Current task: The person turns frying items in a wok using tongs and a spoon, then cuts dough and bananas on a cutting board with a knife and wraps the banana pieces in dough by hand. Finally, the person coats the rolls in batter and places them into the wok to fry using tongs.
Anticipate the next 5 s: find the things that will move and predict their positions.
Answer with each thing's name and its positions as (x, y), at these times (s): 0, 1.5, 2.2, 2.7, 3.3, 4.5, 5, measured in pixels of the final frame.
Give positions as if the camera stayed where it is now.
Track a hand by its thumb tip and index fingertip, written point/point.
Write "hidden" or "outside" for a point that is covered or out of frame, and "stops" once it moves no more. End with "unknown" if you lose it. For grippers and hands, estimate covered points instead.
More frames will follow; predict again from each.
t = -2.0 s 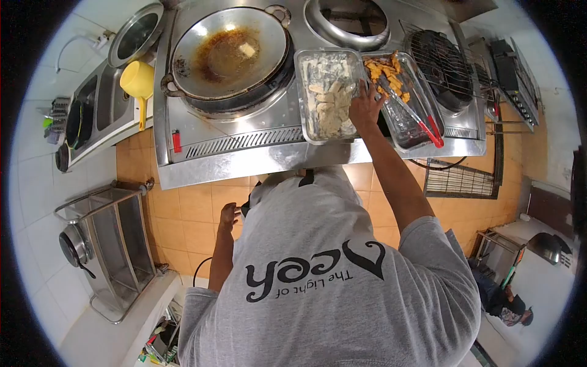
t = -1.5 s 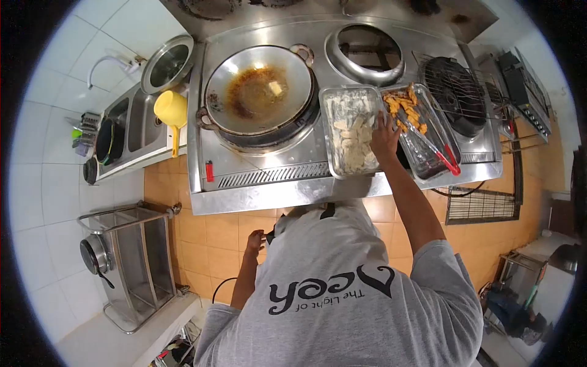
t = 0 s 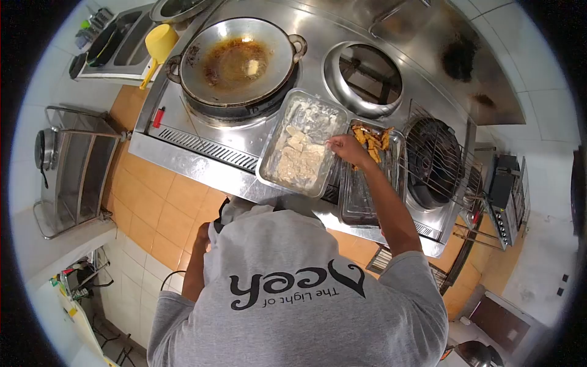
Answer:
metal spoon: (319, 145) (227, 60) (291, 34) (326, 158) hidden hidden hidden
left hand: (212, 226)/(213, 225) (178, 179)/(178, 179) (178, 192)/(181, 191) (185, 191)/(186, 189) (212, 232)/(209, 227) (269, 333)/(269, 329) (252, 320)/(252, 315)
right hand: (329, 147)/(329, 145) (245, 61)/(241, 58) (302, 52)/(308, 45) (333, 168)/(335, 159) (328, 180)/(329, 170) (281, 303)/(277, 291) (372, 230)/(385, 219)

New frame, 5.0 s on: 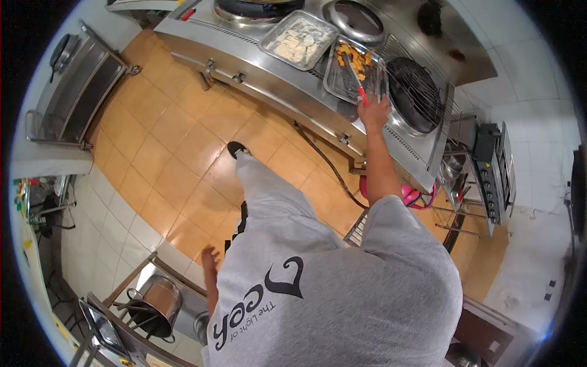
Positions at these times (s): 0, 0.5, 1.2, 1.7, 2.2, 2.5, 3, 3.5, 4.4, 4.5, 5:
metal tongs with red handles: (358, 84) (375, 100) outside outside outside outside outside outside outside outside outside
battered fritter piece: outside outside outside outside (272, 0) outside outside outside stops
left hand: (209, 246)/(209, 243) (189, 217)/(193, 218) (175, 115)/(175, 119) (182, 136)/(184, 142) (185, 145)/(187, 148) (187, 148)/(189, 151) (187, 145)/(188, 149) (187, 144)/(189, 147) (170, 125)/(174, 127) (166, 113)/(170, 117) (149, 66)/(151, 68)
right hand: (358, 102)/(370, 96) (376, 112)/(380, 111) outside outside outside outside outside outside outside outside outside

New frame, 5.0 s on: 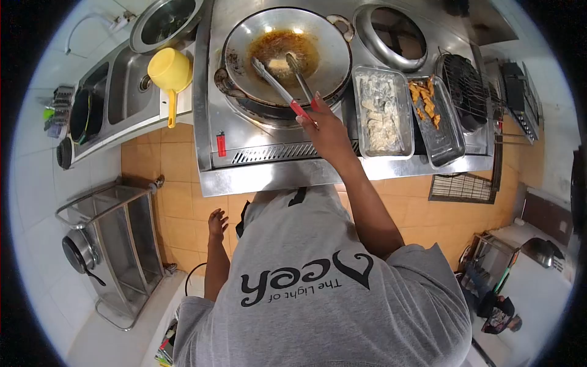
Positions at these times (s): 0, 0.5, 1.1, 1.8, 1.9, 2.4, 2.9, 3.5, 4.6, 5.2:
metal tongs with red handles: (292, 91) (285, 86) (285, 82) (286, 91) (287, 91) (300, 93) (301, 90) (307, 75) (295, 86) (297, 79)
battered fritter piece: (283, 66) (285, 61) (283, 58) (284, 58) (284, 58) (284, 58) (284, 58) (277, 52) (305, 56) (305, 56)
battered fritter piece: (274, 63) (276, 61) (275, 60) (269, 70) (271, 70) (282, 69) (282, 69) (288, 60) stops
left hand: (219, 212)/(220, 209) (210, 206)/(211, 202) (213, 202)/(213, 198) (216, 199)/(214, 195) (216, 200)/(215, 196) (214, 198)/(215, 196) (213, 197)/(215, 195) (214, 200)/(216, 198) stops
right hand: (301, 119)/(303, 115) (288, 114)/(293, 113) (292, 105)/(298, 105) (304, 111)/(302, 107) (305, 114)/(305, 105) (322, 124)/(322, 113) (325, 117)/(326, 106) (330, 102)/(333, 90) (317, 106)/(318, 102) (311, 105)/(316, 98)

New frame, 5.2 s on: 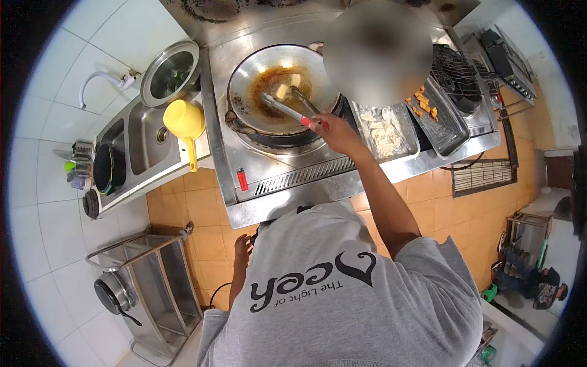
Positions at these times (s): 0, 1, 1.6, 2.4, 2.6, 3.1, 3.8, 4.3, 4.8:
metal tongs with red handles: (294, 107) (293, 114) (295, 112) (304, 122) (339, 115) (413, 123) (462, 142) (441, 125) (441, 130)
battered fritter piece: (295, 81) (303, 77) (304, 76) (298, 92) stops
left hand: (245, 237)/(246, 234) (244, 237)/(246, 234) (245, 236)/(246, 232) (251, 236)/(253, 233) (260, 233)/(262, 232) (286, 226)/(286, 224) (331, 224)/(329, 223) (339, 242)/(336, 240) (338, 276)/(337, 273)
right hand: (311, 126)/(315, 120) (297, 151)/(302, 121) (301, 148)/(302, 123) (340, 160)/(331, 146) (380, 162)/(371, 148) (446, 161)/(436, 151) (481, 168)/(477, 159) (454, 150)/(451, 138) (455, 154)/(454, 139)

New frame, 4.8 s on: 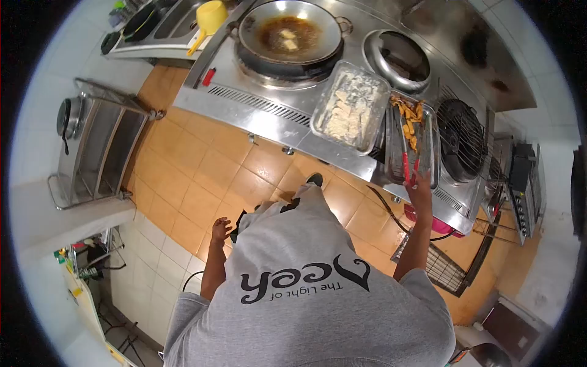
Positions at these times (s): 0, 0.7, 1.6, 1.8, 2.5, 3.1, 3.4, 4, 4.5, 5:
left hand: (224, 219)/(226, 217) (227, 249)/(228, 250) (287, 314)/(285, 313) (294, 326)/(291, 324) outside/(298, 366) outside outside outside stops
right hand: (405, 184)/(414, 170) (324, 189)/(327, 176) (291, 233)/(283, 227) (280, 269)/(273, 266) (254, 352)/(250, 350) outside outside outside outside outside

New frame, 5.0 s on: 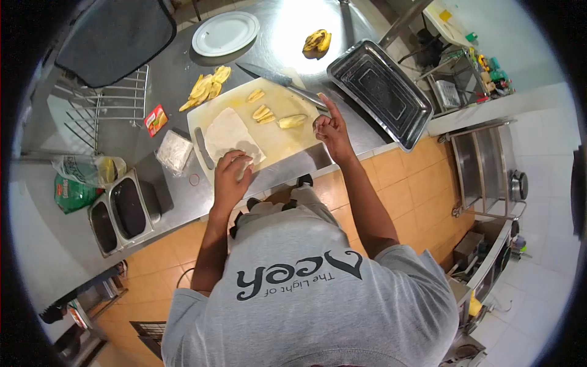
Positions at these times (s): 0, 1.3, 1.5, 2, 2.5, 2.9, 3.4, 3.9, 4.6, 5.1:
steel kitchen knife: (286, 84) (286, 84) (286, 84) (286, 84) (286, 84) (248, 70) (251, 72) (273, 76) (301, 88) (247, 146)
white dough sheet: (231, 138) (239, 132) (237, 133) (240, 137) (232, 140) (228, 141) (221, 146) (220, 150) (227, 147) (227, 147)
left hand: (249, 167)/(249, 159) (262, 154)/(258, 147) (258, 154)/(254, 147) (224, 132)/(216, 124) (225, 150)/(215, 137) (228, 177)/(222, 164) (213, 186)/(210, 174) (220, 179)/(218, 167) (220, 141)/(218, 127) (225, 132)/(218, 114)
right hand: (319, 129)/(320, 98) (327, 149)/(319, 127) (329, 150)/(323, 132) (340, 144)/(336, 130) (290, 122)/(279, 107) (267, 93)/(251, 83) (263, 98)/(248, 82) (282, 92)/(280, 74) (304, 117)/(314, 91) (254, 189)/(258, 155)

